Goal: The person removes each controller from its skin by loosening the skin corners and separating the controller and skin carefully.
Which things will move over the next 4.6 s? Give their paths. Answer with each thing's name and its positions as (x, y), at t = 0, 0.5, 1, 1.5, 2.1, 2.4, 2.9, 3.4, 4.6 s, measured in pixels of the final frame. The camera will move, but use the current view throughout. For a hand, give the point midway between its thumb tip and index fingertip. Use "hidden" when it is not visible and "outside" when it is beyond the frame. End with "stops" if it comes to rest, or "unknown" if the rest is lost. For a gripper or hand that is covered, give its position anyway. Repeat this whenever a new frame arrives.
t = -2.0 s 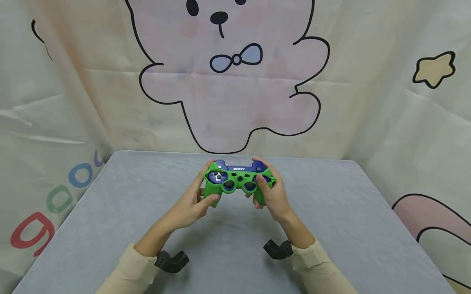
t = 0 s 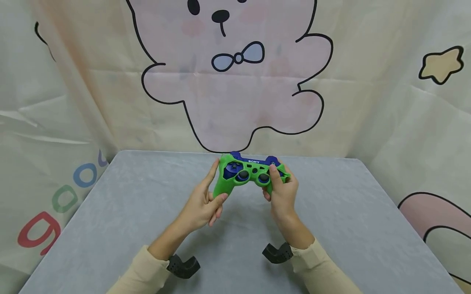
blue Sony game controller: (252, 167) (248, 168) (253, 167) (239, 173) (224, 167) (225, 168) (229, 171) (231, 173) (224, 168)
green silicone controller skin: (253, 174) (248, 176) (253, 174) (240, 184) (225, 177) (227, 178) (230, 181) (231, 185) (225, 178)
left hand: (225, 177) (217, 173) (225, 177) (219, 176) (213, 176) (214, 176) (218, 178) (220, 180) (213, 175)
right hand: (274, 162) (269, 165) (277, 161) (263, 165) (253, 168) (253, 170) (246, 177) (249, 183) (257, 176)

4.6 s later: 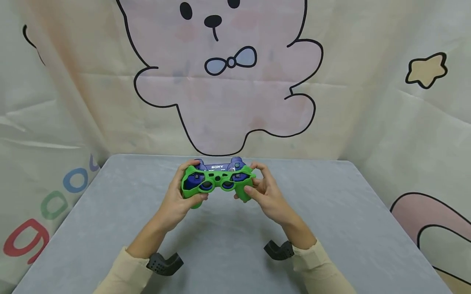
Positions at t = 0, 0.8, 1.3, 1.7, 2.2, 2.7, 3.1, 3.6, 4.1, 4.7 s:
blue Sony game controller: (217, 171) (218, 172) (212, 167) (209, 165) (207, 163) (207, 162) (213, 165) (209, 162) (219, 172) (221, 175)
green silicone controller skin: (218, 181) (217, 183) (213, 177) (210, 175) (208, 172) (207, 172) (213, 175) (209, 173) (220, 183) (222, 186)
left hand: (206, 179) (205, 177) (200, 174) (197, 172) (196, 169) (194, 167) (199, 169) (196, 168) (207, 178) (214, 184)
right hand: (249, 179) (248, 184) (238, 188) (244, 195) (246, 196) (242, 198) (243, 173) (244, 177) (241, 178) (240, 181)

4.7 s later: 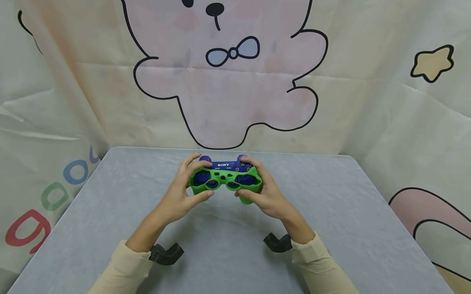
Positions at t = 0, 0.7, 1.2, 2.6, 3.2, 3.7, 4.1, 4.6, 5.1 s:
blue Sony game controller: (223, 169) (220, 175) (222, 172) (220, 175) (238, 159) stops
green silicone controller skin: (224, 180) (221, 186) (223, 185) (224, 187) (236, 168) (238, 169) stops
left hand: (216, 178) (210, 189) (212, 190) (223, 185) (211, 168) (213, 172) (214, 173) (217, 175) (211, 167)
right hand: (242, 176) (235, 181) (239, 175) (234, 178) (255, 163) (254, 166) (255, 162) stops

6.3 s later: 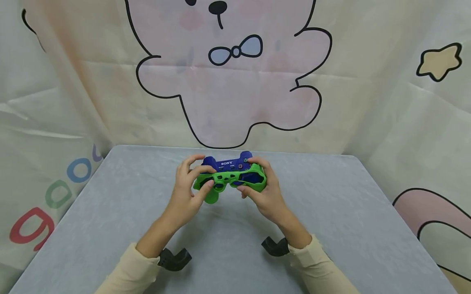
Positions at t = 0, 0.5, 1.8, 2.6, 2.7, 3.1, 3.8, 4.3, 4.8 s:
blue Sony game controller: (227, 167) (226, 168) (241, 157) (247, 153) (246, 154) (243, 155) (242, 154) (236, 159) (224, 165)
green silicone controller skin: (229, 179) (227, 180) (241, 167) (246, 165) (246, 165) (244, 168) (240, 167) (237, 170) (224, 179)
left hand: (216, 177) (212, 185) (218, 170) (223, 172) (223, 173) (211, 163) (211, 181) (206, 168) (213, 170)
right hand: (247, 173) (245, 173) (258, 163) (266, 159) (265, 159) (264, 161) (263, 160) (257, 163) (246, 169)

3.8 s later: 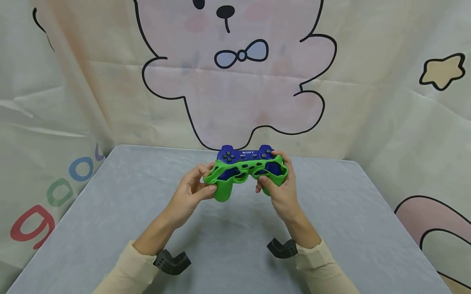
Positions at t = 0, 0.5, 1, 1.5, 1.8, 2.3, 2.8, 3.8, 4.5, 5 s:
blue Sony game controller: (247, 158) (241, 162) (229, 167) (222, 163) (223, 164) (226, 166) (227, 166) (222, 160) (214, 154) (223, 160)
green silicone controller skin: (245, 171) (242, 174) (229, 181) (224, 175) (225, 177) (227, 180) (226, 180) (224, 173) (217, 168) (224, 174)
left hand: (216, 184) (211, 171) (218, 172) (210, 167) (210, 165) (214, 170) (212, 167) (204, 161) (192, 158) (204, 165)
right hand: (268, 164) (261, 167) (250, 172) (255, 167) (256, 168) (261, 173) (266, 175) (256, 167) (253, 173) (254, 168)

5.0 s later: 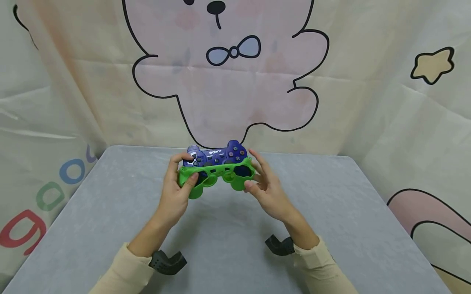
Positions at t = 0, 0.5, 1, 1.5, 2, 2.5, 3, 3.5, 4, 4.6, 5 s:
blue Sony game controller: (216, 158) (219, 161) (221, 163) (228, 171) (230, 168) (229, 169) (241, 160) (236, 162) (243, 157) (241, 164) (241, 166)
green silicone controller skin: (218, 173) (220, 176) (221, 179) (226, 186) (229, 182) (227, 185) (236, 175) (232, 176) (236, 172) (235, 179) (234, 181)
left hand: (197, 164) (201, 168) (202, 169) (208, 173) (215, 176) (213, 181) (210, 168) (206, 162) (208, 164) (217, 173) (216, 173)
right hand: (248, 166) (254, 176) (252, 169) (245, 177) (247, 172) (244, 173) (256, 163) (251, 164) (260, 161) (255, 166) (255, 168)

